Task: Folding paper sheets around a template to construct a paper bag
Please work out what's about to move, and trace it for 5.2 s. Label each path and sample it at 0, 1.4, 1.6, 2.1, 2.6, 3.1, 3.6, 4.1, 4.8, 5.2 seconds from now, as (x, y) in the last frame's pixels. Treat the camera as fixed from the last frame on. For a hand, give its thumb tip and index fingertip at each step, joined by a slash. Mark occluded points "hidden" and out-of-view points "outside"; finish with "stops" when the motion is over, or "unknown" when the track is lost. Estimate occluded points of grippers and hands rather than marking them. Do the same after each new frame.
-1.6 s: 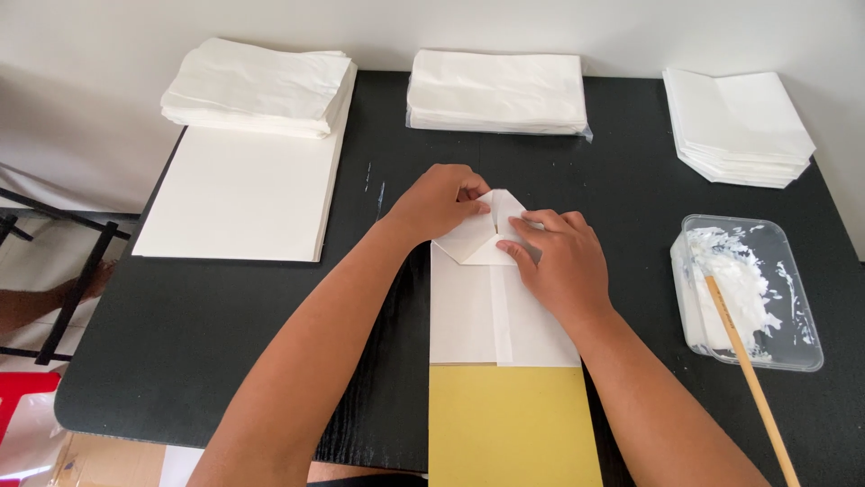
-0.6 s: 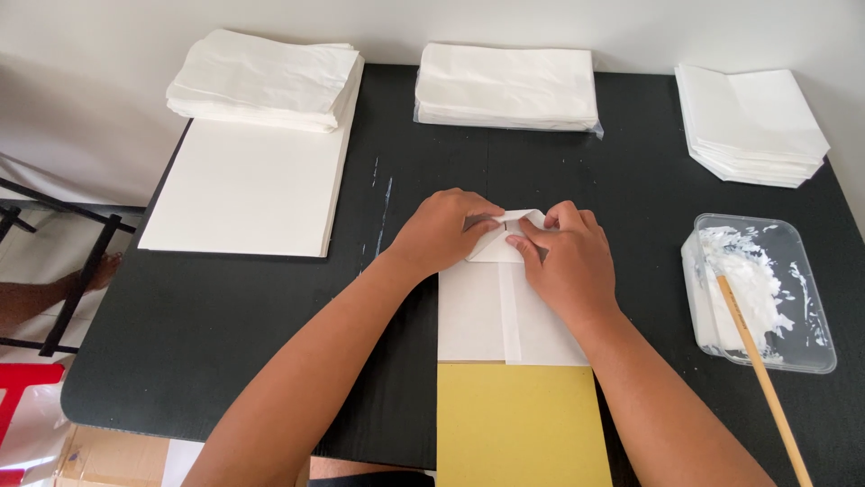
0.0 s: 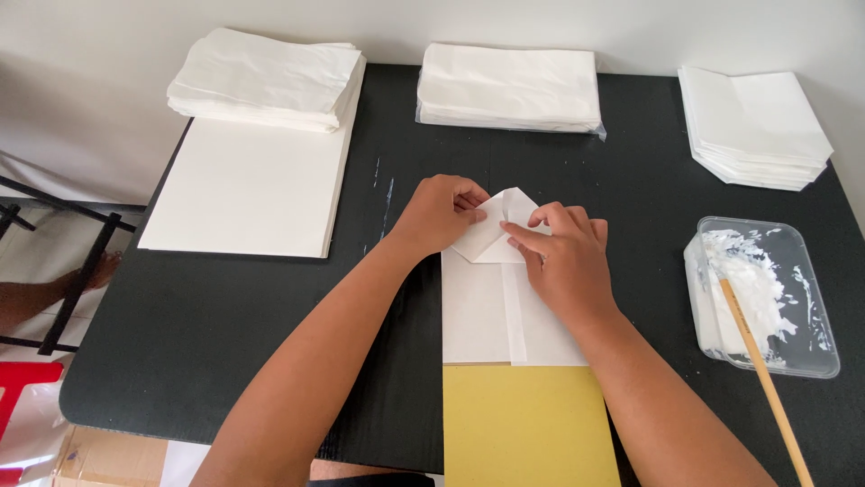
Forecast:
left hand: (481, 220)/(488, 203) (486, 242)/(499, 223) (486, 246)/(497, 235) (493, 256)/(494, 238) (494, 256)/(501, 228) (490, 256)/(500, 232) (500, 273)/(493, 223) (495, 258)/(502, 229) (490, 257)/(502, 236) (492, 258)/(497, 248)
right hand: (521, 241)/(508, 229) (524, 233)/(522, 217) (536, 235)/(522, 224) (519, 262)/(520, 233) (529, 243)/(539, 220) (514, 260)/(513, 221) (519, 253)/(522, 225) (522, 253)/(523, 224) (533, 255)/(522, 233) (527, 263)/(525, 258)

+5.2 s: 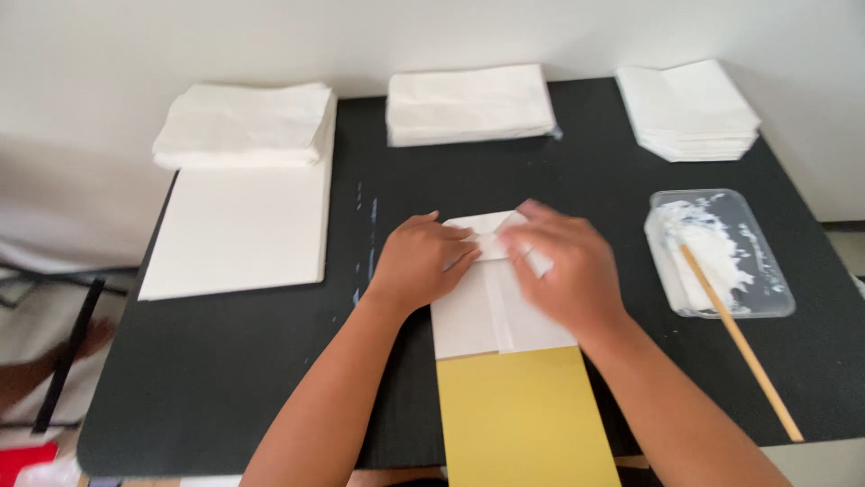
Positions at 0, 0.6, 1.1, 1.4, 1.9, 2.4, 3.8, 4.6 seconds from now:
wooden glue stick: (739, 341) (739, 341) (739, 341) (739, 325) outside outside outside outside
right hand: (503, 250)/(501, 246) (467, 462)/(424, 436) (802, 375)/(797, 302) (733, 336)/(716, 316) outside/(840, 215) outside (825, 165)/(820, 170) (811, 167)/(816, 177)

